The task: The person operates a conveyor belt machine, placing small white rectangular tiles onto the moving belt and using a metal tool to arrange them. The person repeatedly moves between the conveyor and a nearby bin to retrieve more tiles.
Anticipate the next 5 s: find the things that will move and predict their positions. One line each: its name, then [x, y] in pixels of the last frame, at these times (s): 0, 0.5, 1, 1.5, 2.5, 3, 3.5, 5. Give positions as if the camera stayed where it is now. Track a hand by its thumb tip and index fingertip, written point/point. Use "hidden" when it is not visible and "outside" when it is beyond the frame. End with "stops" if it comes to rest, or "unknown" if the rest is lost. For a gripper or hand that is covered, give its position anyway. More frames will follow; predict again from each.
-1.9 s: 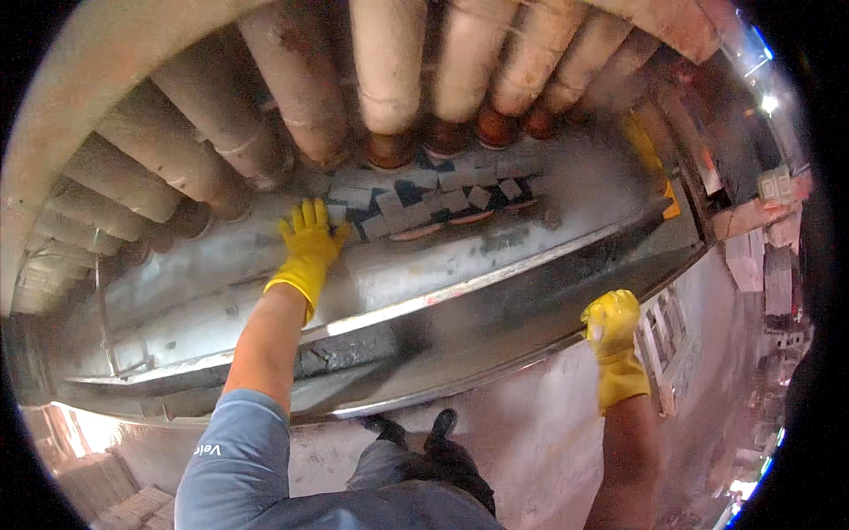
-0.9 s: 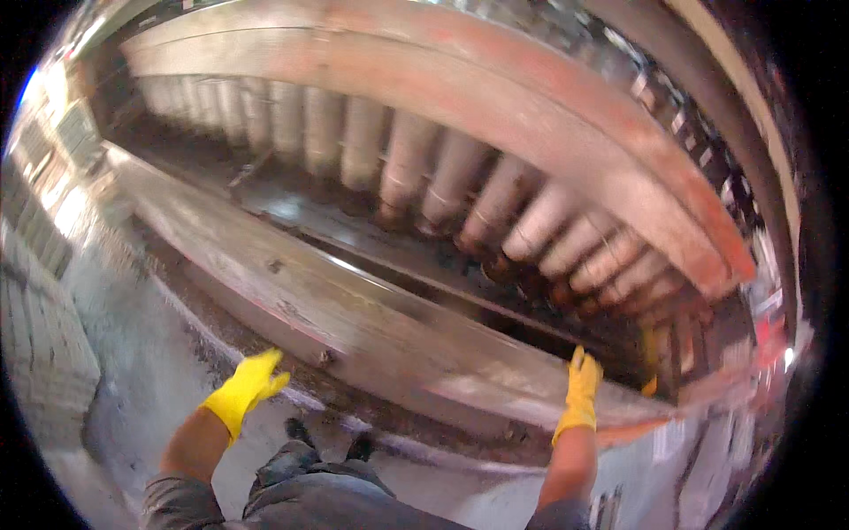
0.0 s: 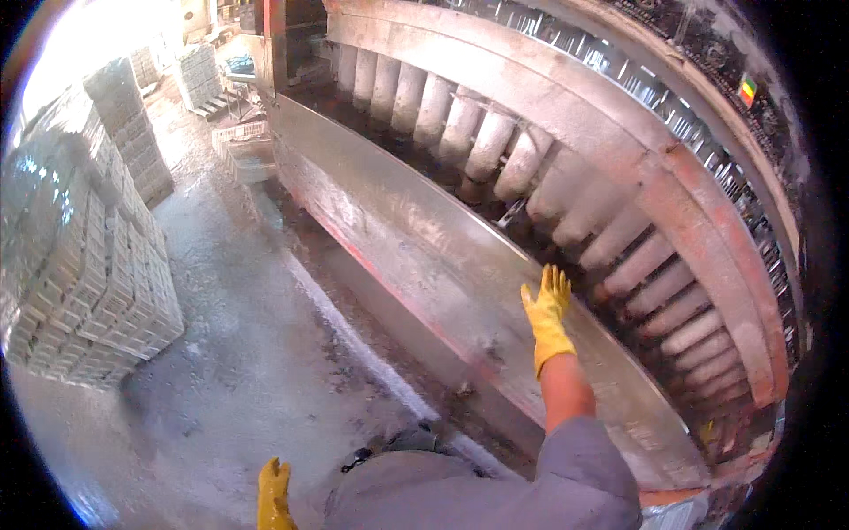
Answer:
left hand: [286, 465]/[276, 460] [256, 446]/[252, 451] [221, 356]/[216, 363] [262, 172]/[263, 167] [302, 119]/[299, 118] [305, 116]/[301, 116] [303, 114]/[300, 115] [305, 107]/[301, 109]
right hand: [525, 287]/[549, 265] [411, 200]/[431, 196] [382, 184]/[405, 190] [423, 188]/[429, 208] [444, 212]/[443, 229] [449, 212]/[452, 228] [443, 200]/[451, 215] [442, 184]/[447, 199]

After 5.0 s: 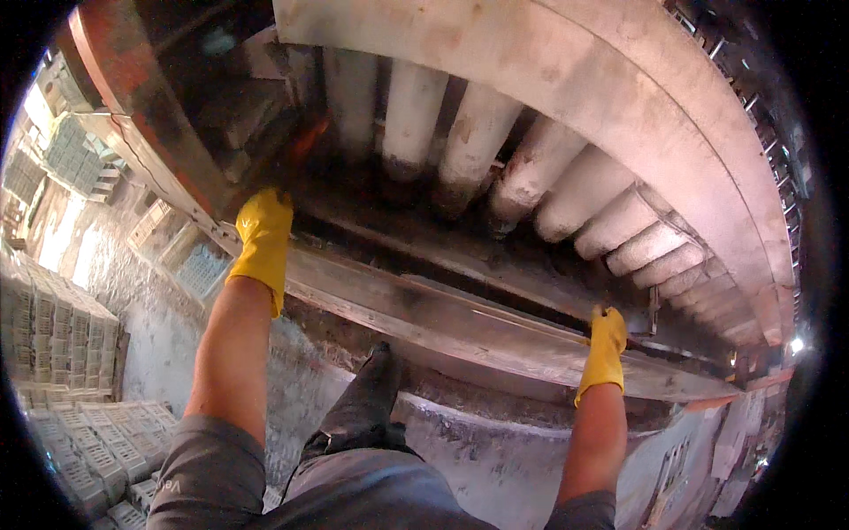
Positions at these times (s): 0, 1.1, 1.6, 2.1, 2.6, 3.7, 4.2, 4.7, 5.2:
left hand: [287, 194]/[277, 194] [302, 206]/[294, 210] [297, 208]/[287, 211] [296, 217]/[283, 218] [288, 223]/[276, 224] [291, 217]/[279, 215] [294, 214]/[279, 209] [294, 210]/[281, 208] [308, 212]/[307, 212]
right hand: [601, 305]/[604, 317] [576, 311]/[582, 318] [577, 318]/[584, 322] [585, 333]/[589, 342] [583, 332]/[585, 341] [589, 331]/[590, 339] [590, 329]/[591, 337] [592, 322]/[593, 330] [598, 314]/[601, 320]

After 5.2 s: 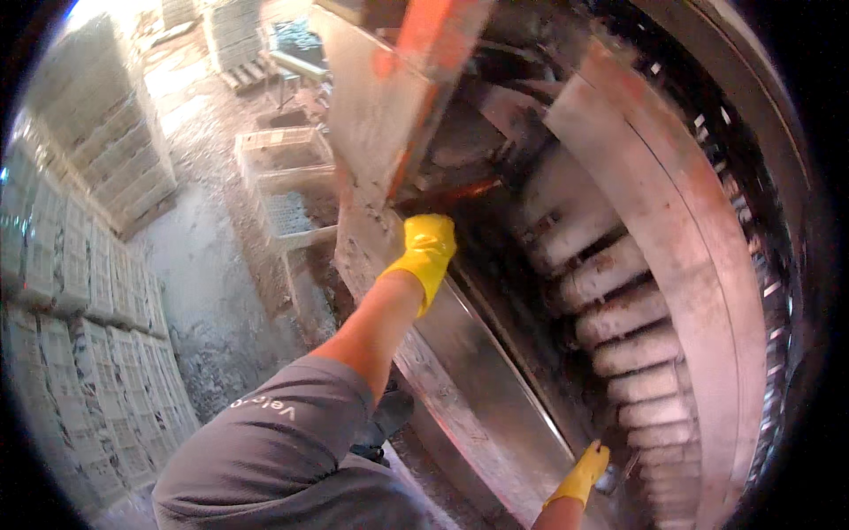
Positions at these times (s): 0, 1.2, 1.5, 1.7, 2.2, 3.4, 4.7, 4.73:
left hand: [444, 233]/[440, 232] [443, 231]/[435, 228] [435, 226]/[422, 216] [431, 227]/[420, 214] stops

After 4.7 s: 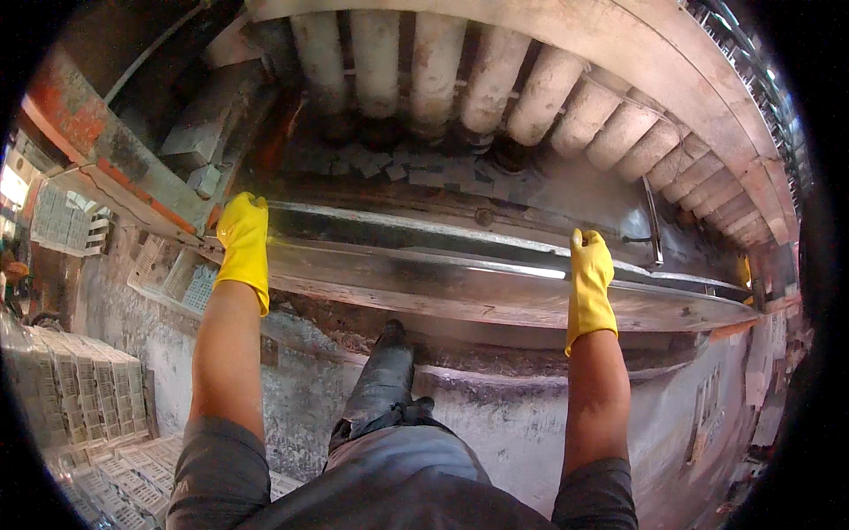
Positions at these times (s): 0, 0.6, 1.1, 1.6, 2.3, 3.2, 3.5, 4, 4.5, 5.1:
left hand: [260, 199]/[247, 199] [258, 200]/[244, 198] [250, 202]/[240, 199] [259, 187]/[255, 179] [242, 212]/[239, 202] [261, 202]/[250, 202] stops
right hand: [575, 230]/[581, 238] [575, 229]/[581, 237] [565, 226]/[575, 227] [560, 219]/[563, 228] [554, 221]/[555, 228] [574, 231]/[580, 239] stops

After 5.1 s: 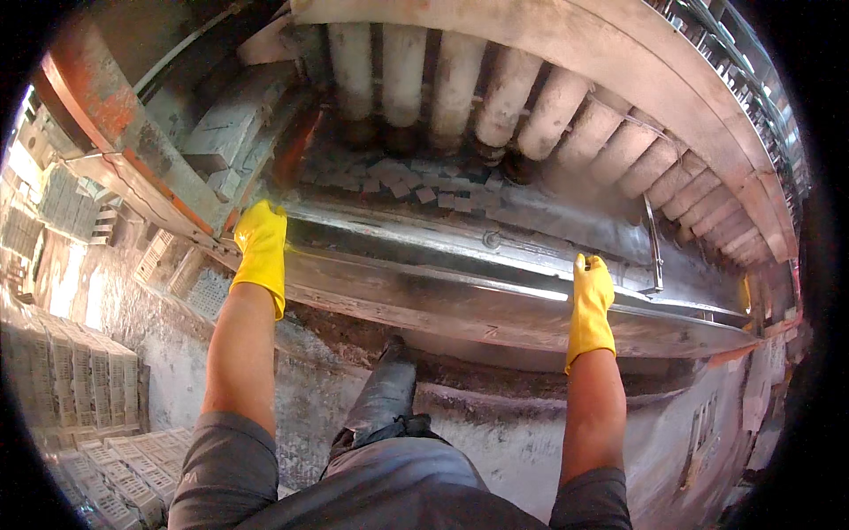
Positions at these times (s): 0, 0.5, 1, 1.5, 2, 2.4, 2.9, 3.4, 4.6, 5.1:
long hinged steel splash guard: [484, 309] [484, 309] [484, 309] [484, 309] [484, 309] [484, 309] [484, 309] [440, 316] [454, 353] [458, 360]
left hand: [278, 207]/[267, 207] [275, 208]/[261, 205] [258, 206]/[258, 201] [260, 213]/[253, 209] [267, 218]/[262, 220] [282, 219]/[282, 219] [322, 251]/[317, 252] [319, 200]/[315, 198] [326, 194]/[321, 179] [339, 206]/[326, 182]
right hand: [579, 255]/[587, 263] [574, 254]/[584, 258] [564, 255]/[565, 263] [547, 268]/[547, 274] [560, 266]/[571, 264] [567, 270]/[575, 273] [508, 274]/[523, 279] [499, 294]/[502, 302] [501, 314]/[503, 313] [503, 314]/[501, 311]

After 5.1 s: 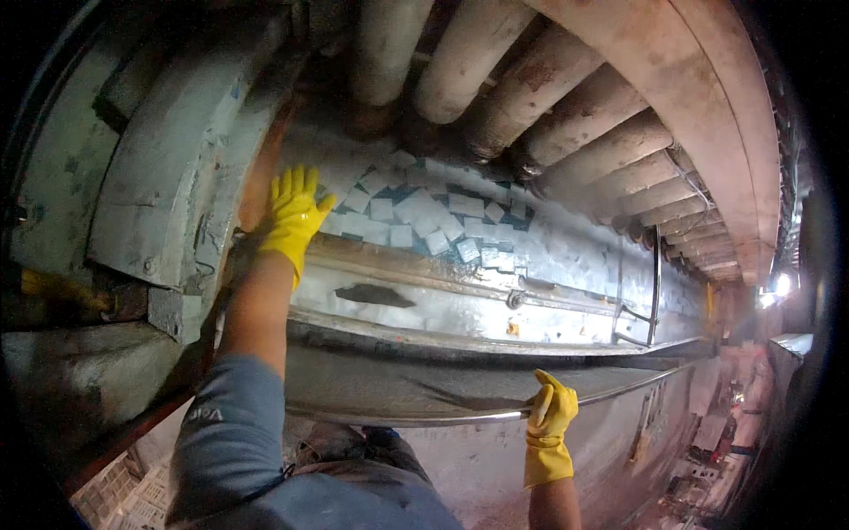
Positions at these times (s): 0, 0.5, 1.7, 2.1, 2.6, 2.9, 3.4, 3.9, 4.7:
long hinged steel splash guard: [471, 388] [473, 394] [471, 367] [473, 315] [480, 282] [516, 290] stops
left hand: [329, 199]/[312, 165] [317, 155]/[299, 137] [303, 136]/[290, 127] [304, 151]/[291, 144] [330, 273]/[320, 243] [281, 389]/[270, 373] [285, 420]/[281, 416] [389, 386]/[383, 362] [359, 375]/[356, 366]
right hand: [547, 383]/[541, 373] [547, 384]/[541, 374] [552, 337]/[544, 331] [550, 299]/[544, 299] [531, 268]/[535, 280] [507, 317]/[531, 296] [460, 424]/[459, 414] [470, 449]/[464, 438] [430, 500]/[420, 500]

